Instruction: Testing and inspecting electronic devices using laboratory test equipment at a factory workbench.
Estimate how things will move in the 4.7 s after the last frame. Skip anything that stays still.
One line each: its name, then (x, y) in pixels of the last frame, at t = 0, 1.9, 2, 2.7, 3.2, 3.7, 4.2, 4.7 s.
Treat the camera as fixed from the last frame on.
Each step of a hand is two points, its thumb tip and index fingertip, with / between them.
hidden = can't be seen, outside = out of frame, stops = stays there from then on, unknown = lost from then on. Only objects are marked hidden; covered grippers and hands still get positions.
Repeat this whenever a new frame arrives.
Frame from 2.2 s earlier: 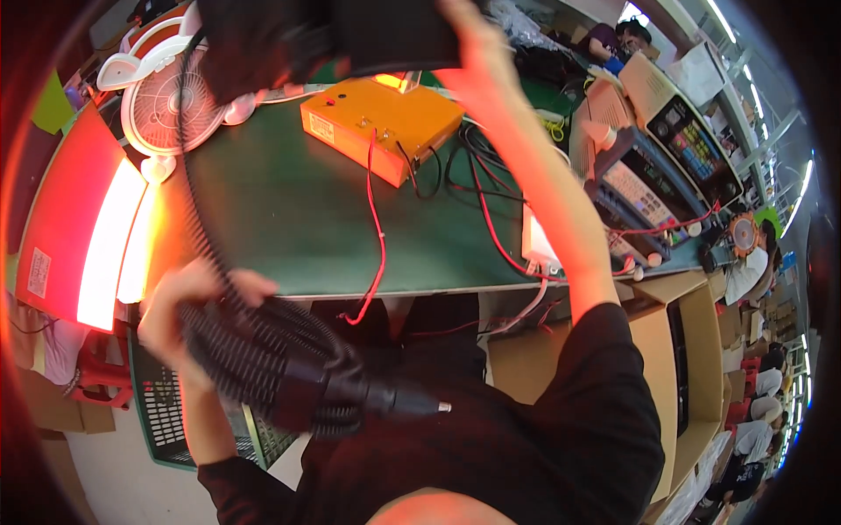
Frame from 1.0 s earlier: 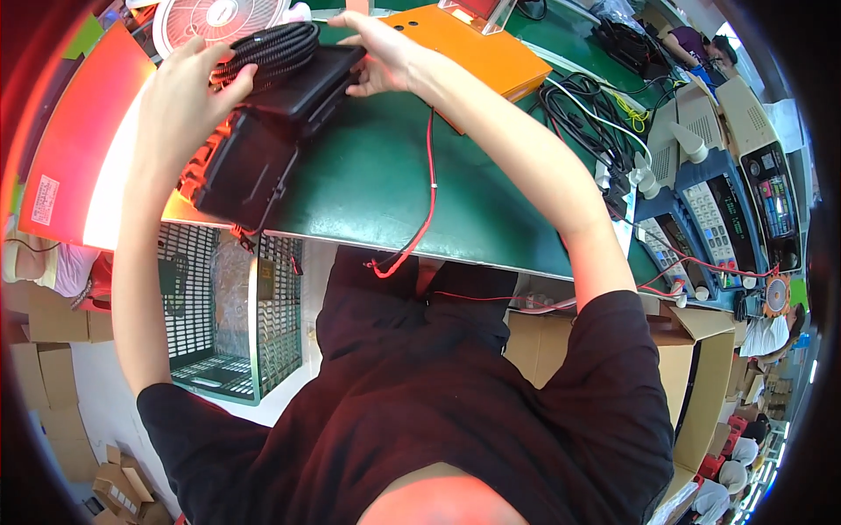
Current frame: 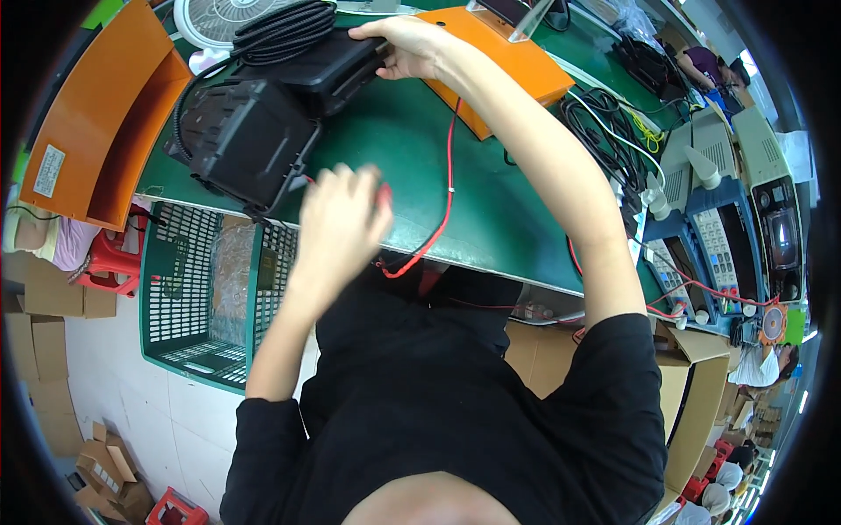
black plastic device with coiled corrugated cable: (269, 102) (290, 109) stops
left hand: (383, 198)/(370, 182) (316, 110)/(302, 82) (323, 109)/(309, 83) (326, 118)/(316, 97) (323, 112)/(314, 91) (310, 109)/(304, 91) (322, 116)/(314, 94) (323, 117)/(313, 94)
right hand: (342, 32)/(350, 40) (386, 175)/(381, 144) (385, 175)/(381, 144) (388, 175)/(381, 145) (382, 174)/(379, 142) (373, 176)/(370, 144) (384, 175)/(380, 145) unknown

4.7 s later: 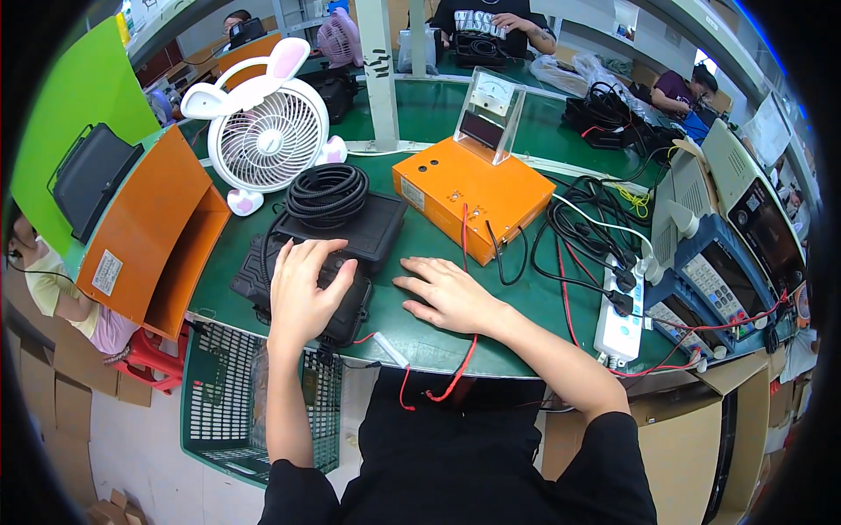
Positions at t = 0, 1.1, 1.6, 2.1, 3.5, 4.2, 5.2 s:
red test lead with clip: (474, 341) (474, 341) (474, 341) (474, 341) (474, 341) (479, 315) (439, 298)

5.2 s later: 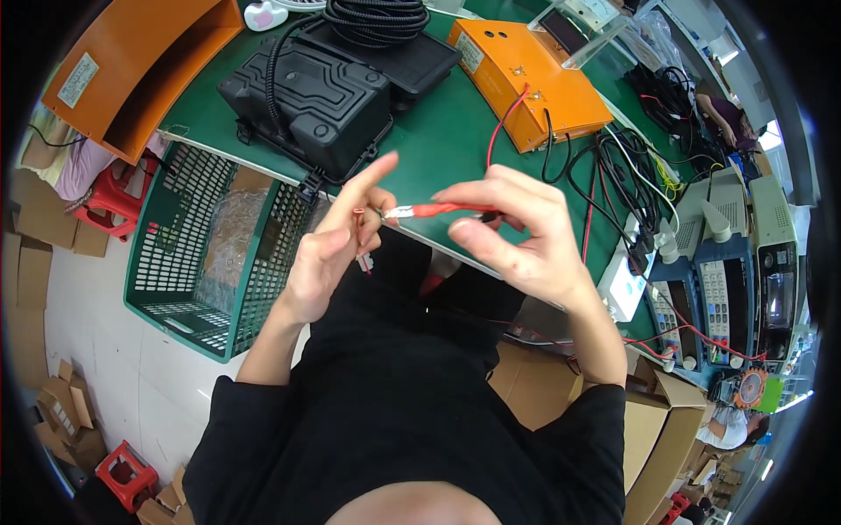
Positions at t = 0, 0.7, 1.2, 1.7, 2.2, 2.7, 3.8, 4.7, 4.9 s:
red test lead with clip: (490, 155) (478, 154) (481, 153) (485, 161) (508, 196) stops
black test lead with clip: (552, 181) (552, 181) (552, 181) (552, 181) (452, 262) (423, 224) (495, 218) (494, 229) (494, 229)
left hand: (346, 221)/(400, 172) (367, 212)/(405, 252) (377, 218)/(407, 258) (394, 244)/(411, 261) (370, 226)/(369, 202) (367, 220)/(367, 204) (359, 220)/(365, 206) (389, 335)/(417, 307) (305, 522)/(424, 489)
right hand: (451, 229)/(448, 199) (442, 213)/(445, 192) (442, 220)/(443, 201) (434, 237)/(441, 229) (462, 274)/(435, 257) (403, 229)/(387, 206) (381, 237)/(381, 222) (516, 201)/(515, 198) (513, 204)/(512, 201)

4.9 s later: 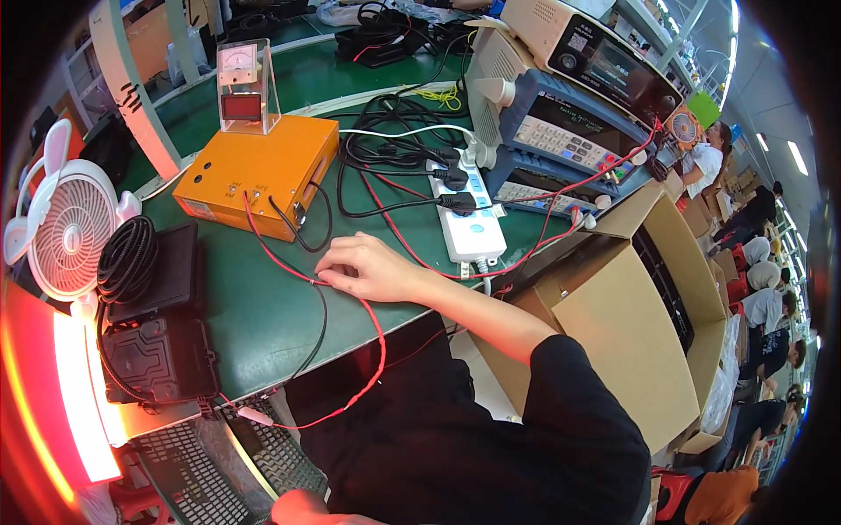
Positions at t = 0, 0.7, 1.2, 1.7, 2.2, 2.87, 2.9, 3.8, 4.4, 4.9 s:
right hand: (325, 281)/(325, 276) (327, 284)/(325, 278) (326, 284)/(321, 277) (331, 283)/(324, 276) (330, 283)/(326, 275) (329, 283)/(324, 276) (330, 282)/(324, 275) (590, 181)/(598, 169) (569, 209)/(585, 174) (562, 193)/(569, 165)

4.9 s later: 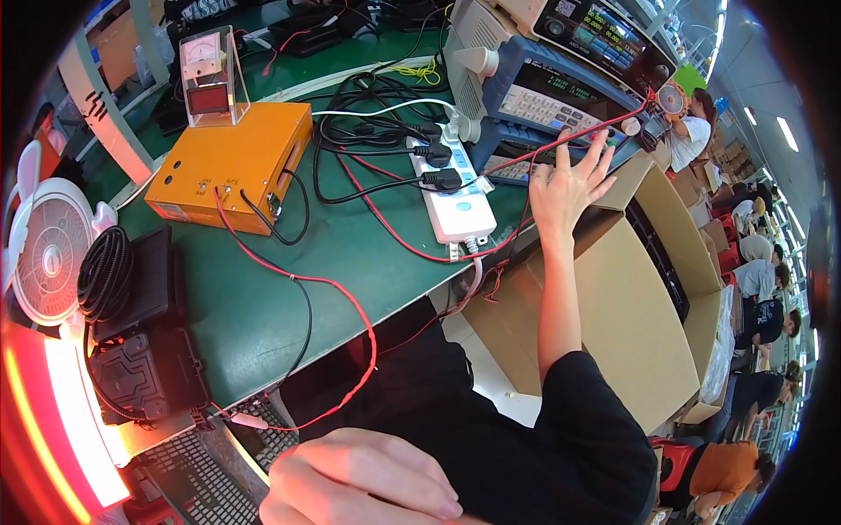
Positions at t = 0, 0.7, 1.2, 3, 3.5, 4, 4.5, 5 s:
left hand: outside outside outside outside outside outside outside (295, 444)/(279, 457)
right hand: (552, 166)/(559, 137) (541, 212)/(550, 192) (529, 203)/(535, 186) (579, 79)/(591, 49) (573, 81)/(586, 51) (527, 146)/(540, 106) (532, 140)/(543, 102) (392, 287)/(366, 275)

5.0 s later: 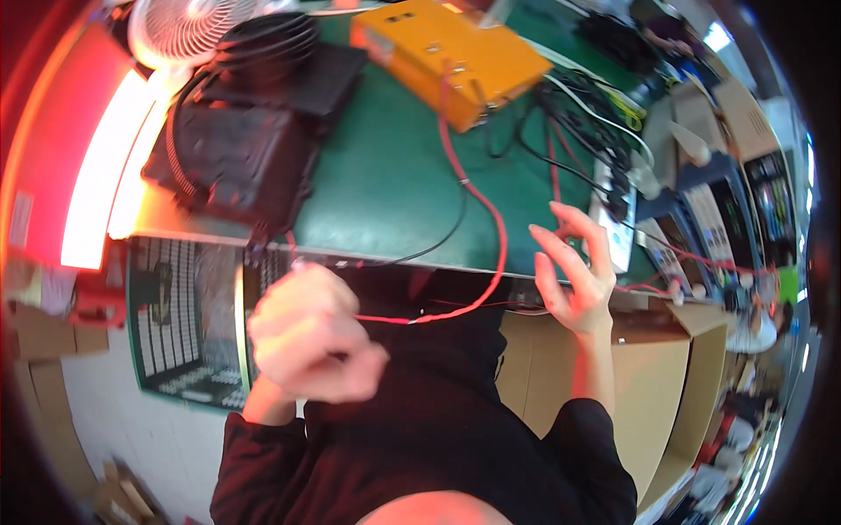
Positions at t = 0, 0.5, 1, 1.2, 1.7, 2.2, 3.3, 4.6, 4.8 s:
black plastic device with coiled corrugated cable: (252, 121) (252, 121) (257, 119) (258, 122) (255, 117) (251, 126) (330, 136) (318, 135) (329, 130)
thin red and black wire: (506, 304) (506, 304) (506, 304) (506, 304) (506, 304) (506, 304) (482, 343) (547, 308) (473, 289)
left hand: (375, 336)/(356, 341) (212, 256)/(176, 209) (214, 219)/(161, 95) (201, 221)/(179, 79) (190, 201)/(192, 70) (190, 206)/(184, 62) (289, 199)/(309, 56) (293, 195)/(370, 59) (284, 203)/(358, 58)
right hand: (538, 256)/(537, 232) (406, 231)/(389, 221) (479, 121)/(466, 108) (486, 90)/(484, 74) (425, 76)/(414, 58) (358, 65)/(347, 46) (402, 347)/(400, 343) (391, 221)/(391, 212) (468, 96)/(500, 82)

